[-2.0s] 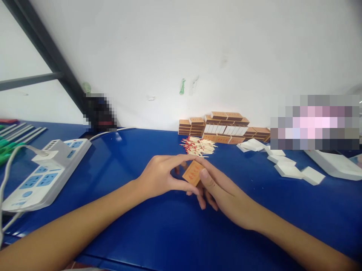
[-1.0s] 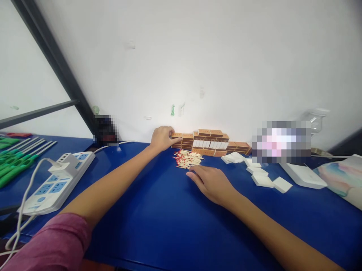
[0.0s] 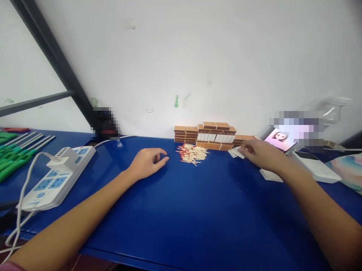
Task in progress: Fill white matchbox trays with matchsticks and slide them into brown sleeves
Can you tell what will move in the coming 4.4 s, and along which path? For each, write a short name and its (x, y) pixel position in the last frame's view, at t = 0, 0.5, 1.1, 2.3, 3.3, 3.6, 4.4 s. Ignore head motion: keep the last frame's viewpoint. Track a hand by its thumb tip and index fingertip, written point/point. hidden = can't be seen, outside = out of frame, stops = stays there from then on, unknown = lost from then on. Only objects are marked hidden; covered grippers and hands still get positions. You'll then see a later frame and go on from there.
white matchbox tray: (239, 152) (193, 169) (187, 178) stops
bunch of red-tipped matchsticks: hidden hidden hidden (208, 159) (208, 162) (208, 161) (193, 172)
left hand: (168, 159)/(167, 156) (185, 185)/(183, 165) (184, 187)/(184, 176) stops
right hand: (239, 148)/(245, 154) (200, 171)/(202, 175) (200, 156)/(203, 155) (208, 159)/(213, 162) (207, 162)/(211, 165) (207, 161)/(212, 165) (192, 171)/(196, 177)

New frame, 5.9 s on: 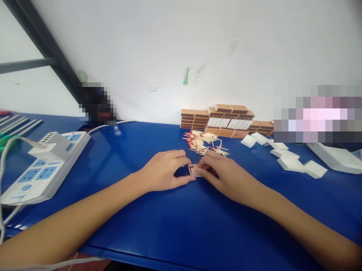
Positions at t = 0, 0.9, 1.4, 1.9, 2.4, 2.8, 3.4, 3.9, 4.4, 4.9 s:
bunch of red-tipped matchsticks: (195, 169) (198, 173) (198, 173) (198, 174) stops
left hand: (195, 178)/(191, 168) (196, 180)/(193, 171) (196, 181)/(192, 171) (196, 182)/(191, 173) (197, 183)/(190, 175) (197, 184)/(191, 174) (196, 181)/(192, 172) (195, 181)/(191, 172) (195, 181)/(193, 171) (194, 179)/(193, 169)
right hand: (199, 168)/(203, 173) (197, 173)/(202, 175) (200, 173)/(202, 176) (201, 173)/(207, 176) (207, 175)/(206, 179) (200, 175)/(208, 180) (200, 176)/(201, 180) (201, 175)/(205, 180) (217, 154)/(219, 157) (224, 163)/(225, 164)

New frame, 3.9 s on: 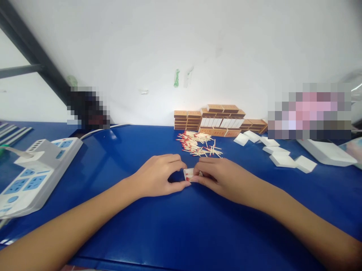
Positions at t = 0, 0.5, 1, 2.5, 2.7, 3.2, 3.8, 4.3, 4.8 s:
few red-tipped matchsticks: hidden hidden (219, 163) (194, 176) (194, 177) (194, 177) (194, 176) stops
right hand: (194, 176)/(199, 181) (209, 154)/(211, 157) (217, 162)/(219, 164) (196, 173)/(199, 178) (193, 174)/(192, 178) (195, 173)/(196, 177) (199, 172)/(199, 175) stops

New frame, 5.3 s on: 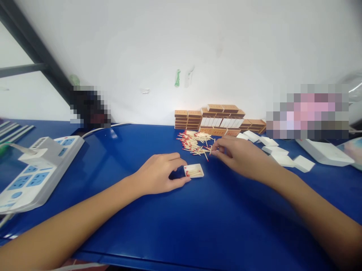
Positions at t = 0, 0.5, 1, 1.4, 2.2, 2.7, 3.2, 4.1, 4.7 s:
few red-tipped matchsticks: hidden (207, 157) (193, 170) (192, 173) (193, 174) (193, 174) hidden hidden hidden
right hand: (215, 151)/(214, 154) (207, 155)/(209, 160) (197, 165)/(197, 170) (198, 172)/(196, 177) (198, 168)/(198, 172) (200, 167)/(189, 163) (196, 161)/(198, 165) (235, 138)/(235, 142) (227, 157)/(231, 160)

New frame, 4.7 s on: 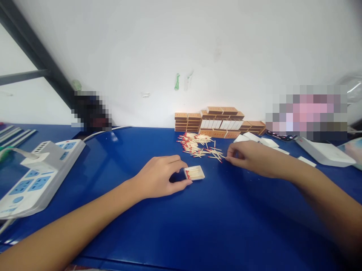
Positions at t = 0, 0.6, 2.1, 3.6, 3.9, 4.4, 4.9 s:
red-tipped matchstick: (225, 157) (203, 162) hidden hidden hidden hidden hidden
few red-tipped matchsticks: hidden hidden (217, 156) (215, 157) (214, 159) (211, 158) (194, 174)
right hand: (228, 159)/(232, 162) (203, 161)/(201, 161) (217, 151)/(219, 156) (213, 155)/(218, 157) (213, 159)/(218, 158) (210, 155)/(215, 160) (195, 175)/(200, 179)

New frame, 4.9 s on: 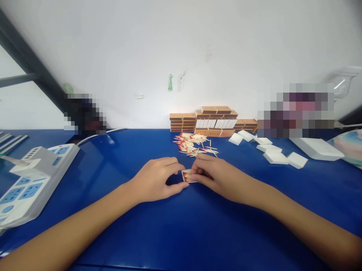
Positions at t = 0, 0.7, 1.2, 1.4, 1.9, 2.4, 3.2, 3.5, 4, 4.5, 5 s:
bunch of red-tipped matchsticks: hidden hidden hidden hidden (208, 153) (211, 154) (206, 155) (199, 161) (190, 176) stops
right hand: (191, 175)/(196, 180) (226, 143)/(228, 146) (216, 148)/(213, 149) (216, 151)/(209, 150) (210, 153)/(208, 154) (214, 150)/(217, 152) (209, 153)/(213, 158) (204, 160)/(208, 163) (195, 174)/(199, 178) (198, 171)/(194, 176) (190, 176)/(193, 180)

